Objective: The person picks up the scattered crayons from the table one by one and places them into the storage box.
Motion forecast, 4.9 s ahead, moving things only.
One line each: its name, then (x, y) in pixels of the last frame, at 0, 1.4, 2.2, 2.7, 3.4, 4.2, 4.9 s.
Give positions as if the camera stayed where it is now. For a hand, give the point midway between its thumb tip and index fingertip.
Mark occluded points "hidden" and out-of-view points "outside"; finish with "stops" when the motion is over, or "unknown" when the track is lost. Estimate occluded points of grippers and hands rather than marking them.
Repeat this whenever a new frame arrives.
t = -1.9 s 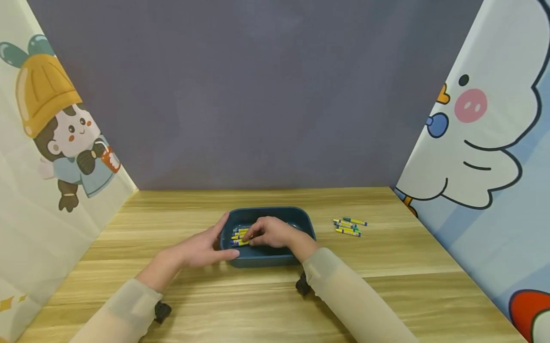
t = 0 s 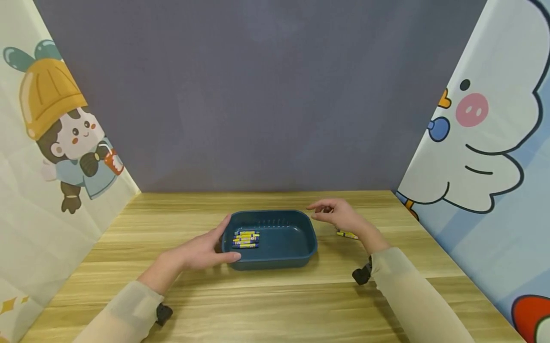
dark green crayon with yellow wrapper: hidden (356, 224) (354, 216) (326, 210) (281, 224) (244, 238) (245, 245)
right hand: (313, 214) (361, 227) (358, 217) (332, 212) (287, 226) (248, 240) (250, 248)

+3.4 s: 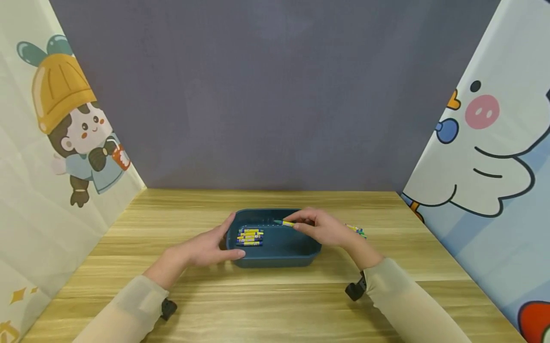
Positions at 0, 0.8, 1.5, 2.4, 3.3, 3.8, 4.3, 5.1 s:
dark green crayon with yellow wrapper: (285, 223) (249, 236) (249, 243) (249, 247) stops
right hand: (292, 225) (253, 238) (254, 245) (256, 249) (256, 241) (295, 217) (352, 219) (362, 226)

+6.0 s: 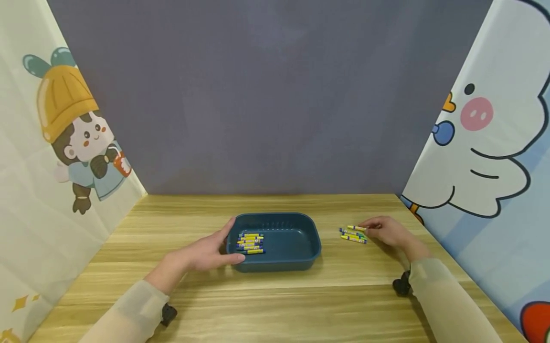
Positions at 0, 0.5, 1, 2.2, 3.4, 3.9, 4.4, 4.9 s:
pale yellow crayon: (358, 228) (344, 217) (304, 215) (248, 239) (249, 250) stops
right hand: (365, 231) (351, 220) (311, 218) (254, 240) (255, 251) (258, 235) (320, 222) (358, 239)

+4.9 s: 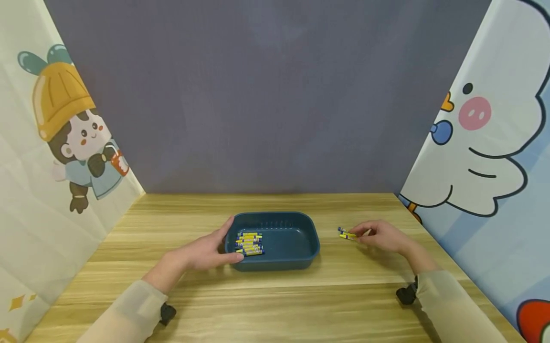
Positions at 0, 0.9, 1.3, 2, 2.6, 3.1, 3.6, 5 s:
bright yellow crayon: (350, 237) (352, 240) (353, 240) (346, 238) (314, 223) (274, 224) (248, 230) (249, 238)
right hand: (357, 238) (362, 245) (361, 246) (355, 240) (322, 226) (280, 224) (253, 230) (256, 242)

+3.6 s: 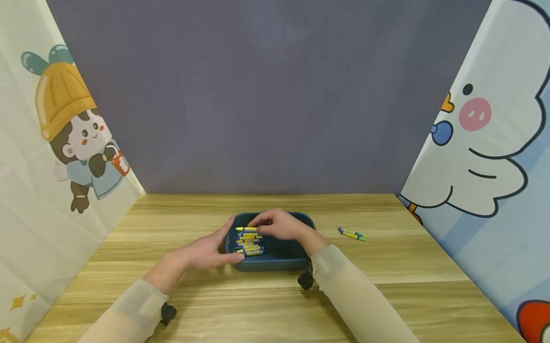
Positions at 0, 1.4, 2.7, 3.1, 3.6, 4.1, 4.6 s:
right hand: (253, 230) (256, 243) (269, 221) (310, 212) (348, 222) (357, 231) (362, 231)

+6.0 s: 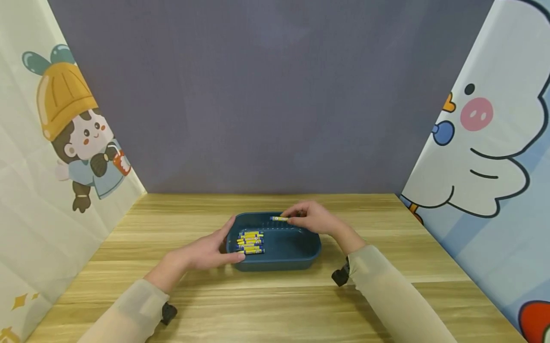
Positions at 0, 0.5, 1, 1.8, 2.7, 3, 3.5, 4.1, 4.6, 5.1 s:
light blue crayon with yellow wrapper: (282, 219) (251, 231) (250, 243) (250, 246) (249, 248) (250, 248) hidden hidden hidden hidden
right hand: (287, 220) (256, 233) (257, 244) (257, 248) (257, 249) (257, 249) (264, 231) (320, 221) (351, 234) (357, 239)

